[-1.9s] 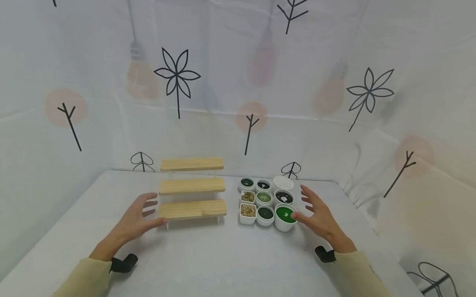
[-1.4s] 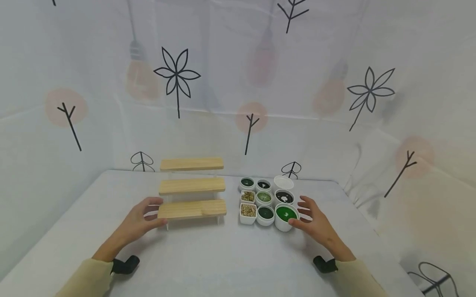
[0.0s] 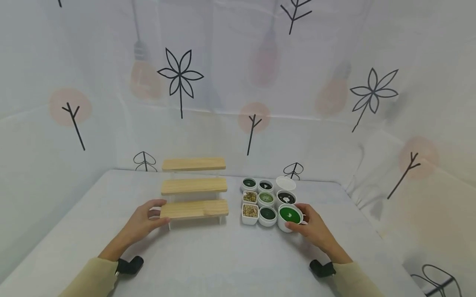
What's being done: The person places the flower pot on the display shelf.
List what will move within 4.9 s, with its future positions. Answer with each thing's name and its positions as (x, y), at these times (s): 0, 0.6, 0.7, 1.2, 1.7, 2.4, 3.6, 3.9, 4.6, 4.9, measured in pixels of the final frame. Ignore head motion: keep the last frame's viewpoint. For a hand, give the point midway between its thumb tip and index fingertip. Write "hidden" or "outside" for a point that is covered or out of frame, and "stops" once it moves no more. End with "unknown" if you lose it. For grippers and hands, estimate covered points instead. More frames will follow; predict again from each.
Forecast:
large round white pot with bright green top: (290, 218) (289, 209) (284, 206) (253, 179) (218, 159) (175, 153) (172, 156) stops
right hand: (298, 214) (296, 205) (292, 202) (259, 176) (223, 156) (180, 148) (182, 146) (197, 147) (242, 175) (265, 188)

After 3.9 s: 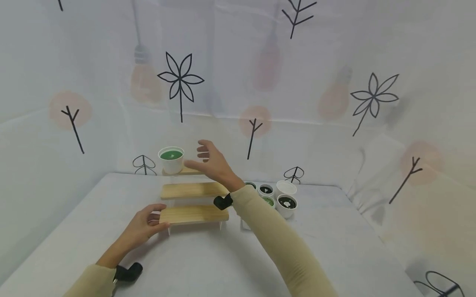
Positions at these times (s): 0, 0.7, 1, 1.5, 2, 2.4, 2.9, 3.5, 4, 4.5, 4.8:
right hand: (197, 151) (243, 180) (265, 193) (280, 207) (278, 213) (277, 215) (276, 221) (275, 223) (276, 222) (279, 216) (278, 213)

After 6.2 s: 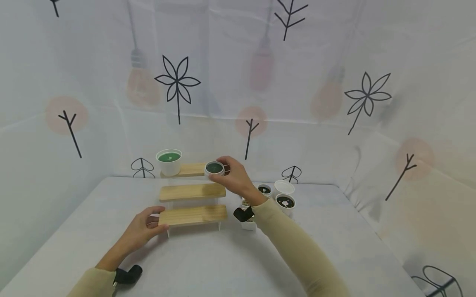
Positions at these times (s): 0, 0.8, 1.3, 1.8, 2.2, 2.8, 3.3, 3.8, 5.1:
small round white pot with dark green top: (215, 170) (198, 164) (194, 163) stops
right hand: (219, 169) (202, 162) (198, 161) (198, 160) (205, 162) (237, 180) (257, 195) (259, 206) (256, 218)

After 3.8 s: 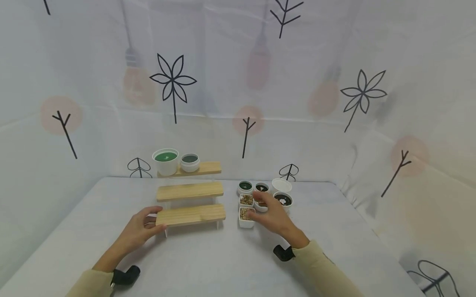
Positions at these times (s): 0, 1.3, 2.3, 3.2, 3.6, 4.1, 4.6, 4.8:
square white pot with pebbles: (245, 217) (247, 217) (246, 218) (246, 217) (244, 211) (234, 185) (220, 166) (217, 164)
right hand: (256, 204) (253, 216) (253, 219) (252, 218) (250, 211) (239, 185) (226, 165) (223, 161)

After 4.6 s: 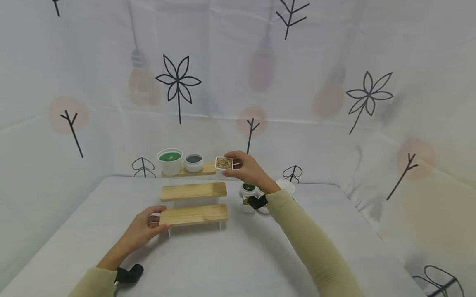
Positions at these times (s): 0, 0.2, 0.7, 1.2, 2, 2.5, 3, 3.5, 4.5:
square white pot with pebbles: (224, 167) (221, 164) (218, 161) (215, 161) stops
right hand: (230, 165) (227, 162) (224, 158) (220, 157) (226, 156) (247, 167) (272, 184) (288, 194) (296, 198)

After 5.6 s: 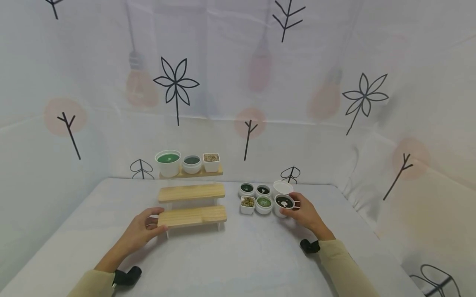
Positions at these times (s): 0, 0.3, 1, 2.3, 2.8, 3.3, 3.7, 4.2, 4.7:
large round white pot with black top: (283, 205) (284, 206) (284, 206) (250, 192) (218, 188) (192, 187) (179, 186) (172, 188) (170, 188)
right hand: (292, 202) (292, 203) (291, 203) (257, 189) (224, 186) (197, 185) (182, 185) (176, 186) (173, 185)

